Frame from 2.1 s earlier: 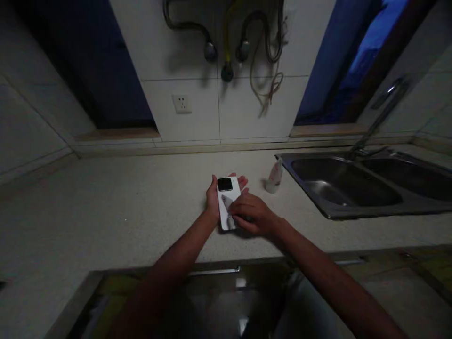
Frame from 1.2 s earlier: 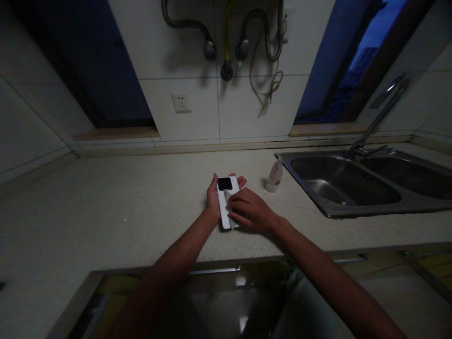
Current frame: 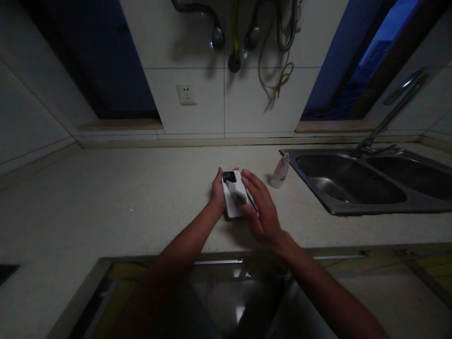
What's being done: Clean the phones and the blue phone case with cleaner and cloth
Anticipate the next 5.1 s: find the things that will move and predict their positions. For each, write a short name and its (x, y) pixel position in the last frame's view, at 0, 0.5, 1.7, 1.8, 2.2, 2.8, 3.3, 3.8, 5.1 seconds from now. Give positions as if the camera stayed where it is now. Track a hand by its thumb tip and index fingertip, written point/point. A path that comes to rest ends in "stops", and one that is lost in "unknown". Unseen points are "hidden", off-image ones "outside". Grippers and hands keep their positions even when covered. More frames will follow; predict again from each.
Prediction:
white smartphone with black screen: (234, 193) (234, 193) (228, 184) (225, 181) (222, 182) (228, 184) (228, 186) (222, 185) (219, 171)
small gray cloth: (237, 195) (235, 196) (223, 186) (220, 192) (221, 182) (228, 164) (225, 161) (225, 171) (235, 168)
left hand: (221, 168)/(237, 168) (218, 168)/(235, 168) (211, 162)/(227, 161) (208, 162)/(223, 161) (202, 166)/(217, 164) (212, 164)/(229, 165) (213, 161)/(230, 170) (206, 164)/(226, 165) (209, 160)/(214, 157)
right hand: (237, 208)/(233, 179) (158, 295)/(146, 270) (233, 218)/(221, 199) (233, 212)/(219, 204) (233, 200)/(222, 191) (234, 177)/(226, 167) (231, 166)/(227, 163) (231, 178)/(227, 178) (232, 170)/(233, 165)

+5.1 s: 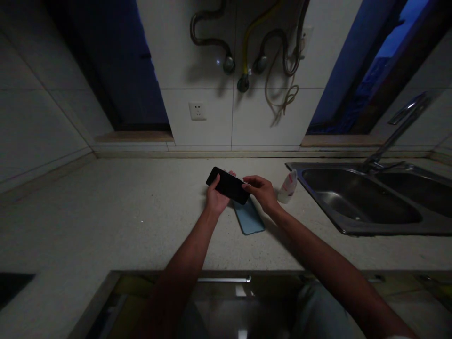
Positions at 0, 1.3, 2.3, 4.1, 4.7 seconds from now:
white smartphone with black screen: (229, 186) (230, 198) (234, 194) (237, 195) (239, 197)
blue phone case: (247, 214) (254, 215) (247, 198) (244, 200) (245, 203)
left hand: (220, 175)/(225, 172) (227, 191)/(230, 187) (232, 181)/(232, 181) (234, 183)/(236, 185) (238, 185)/(234, 187)
right hand: (242, 185)/(243, 180) (256, 203)/(253, 199) (247, 188)/(247, 183) (246, 190)/(243, 185) (238, 197)/(239, 183)

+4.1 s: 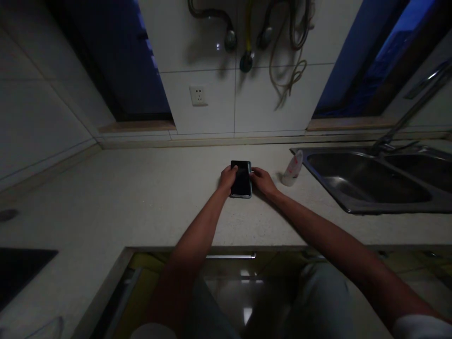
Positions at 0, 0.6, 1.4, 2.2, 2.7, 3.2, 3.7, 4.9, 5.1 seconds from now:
white smartphone with black screen: (241, 179) (243, 180) (247, 194) (250, 195) (247, 180) (245, 172) (247, 172) (240, 186) (241, 188)
blue phone case: (249, 179) (247, 182) (249, 197) (251, 196) (247, 183) (245, 174) (247, 174) (241, 188) (242, 190)
left hand: (238, 167)/(240, 169) (242, 168)/(238, 171) (240, 168)/(241, 181) (243, 176)/(237, 182) (234, 170)/(231, 174) (233, 169)/(231, 168) (235, 172)/(233, 171) (251, 185)/(226, 166) (250, 188)/(229, 168)
right hand: (250, 174)/(247, 170) (243, 180)/(243, 167) (247, 191)/(245, 183) (251, 189)/(246, 183) (255, 191)/(250, 177) (256, 185)/(259, 174) (259, 183)/(261, 178) (244, 205)/(257, 206) (245, 205)/(257, 206)

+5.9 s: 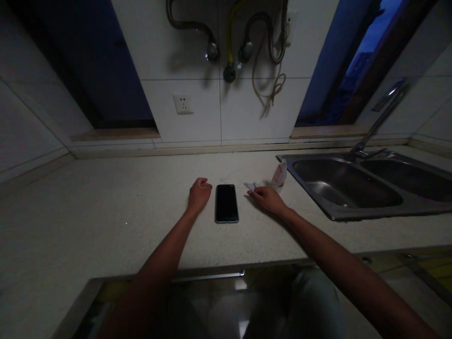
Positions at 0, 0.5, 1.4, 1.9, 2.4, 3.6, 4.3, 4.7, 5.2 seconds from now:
white smartphone with black screen: (227, 202) (227, 202) (223, 192) (228, 194) (226, 191) (227, 194) (228, 197) stops
blue phone case: (227, 204) (227, 204) (225, 194) (229, 196) (227, 193) (227, 196) (229, 199) stops
left hand: (209, 186)/(208, 181) (224, 189)/(212, 188) (231, 191)/(217, 179) (237, 194)/(218, 175) (234, 184)/(221, 181) (220, 180)/(219, 184) (222, 181)/(220, 186) stops
right hand: (247, 191)/(258, 202) (248, 195)/(254, 202) (246, 198)/(251, 204) (246, 200)/(251, 205) (242, 199)/(242, 205) (238, 196)/(238, 204) (236, 206)/(236, 205) (239, 212)/(234, 204) (240, 214)/(239, 206)

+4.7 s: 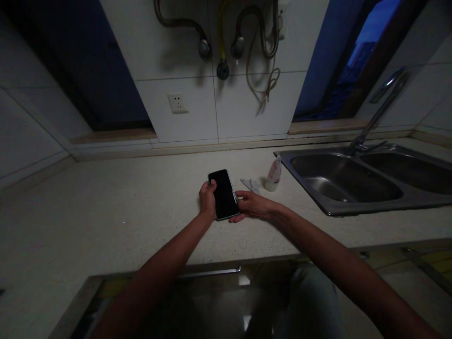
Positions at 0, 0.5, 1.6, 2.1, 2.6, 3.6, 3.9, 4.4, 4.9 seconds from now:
white smartphone with black screen: (224, 194) (225, 195) hidden (220, 187) (219, 192) (206, 187) stops
blue phone case: (225, 196) (224, 196) hidden (220, 184) (223, 177) (232, 197) (231, 199) (232, 200) (228, 208)

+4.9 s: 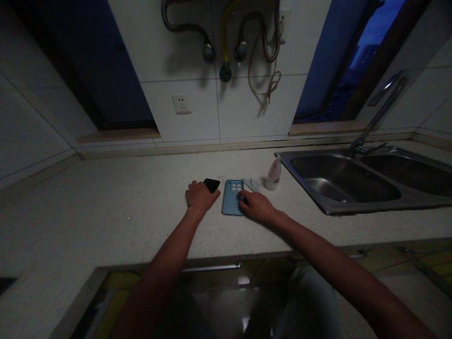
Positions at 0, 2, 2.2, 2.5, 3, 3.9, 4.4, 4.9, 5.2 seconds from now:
white smartphone with black screen: (209, 187) (201, 194) stops
white and pink cleaner tube: (273, 174) (250, 182) (249, 183) (248, 183) (247, 182) (248, 184) (273, 170) (280, 170) (279, 171)
left hand: (218, 190)/(202, 187) (235, 186)/(230, 178) unknown
right hand: (241, 202)/(238, 196) (252, 182)/(252, 177) (253, 182)/(251, 177) (252, 184)/(250, 180) (250, 184)/(251, 179) (262, 177)/(258, 177) (284, 167)/(276, 166) (294, 166)/(285, 168) (292, 168)/(285, 167)

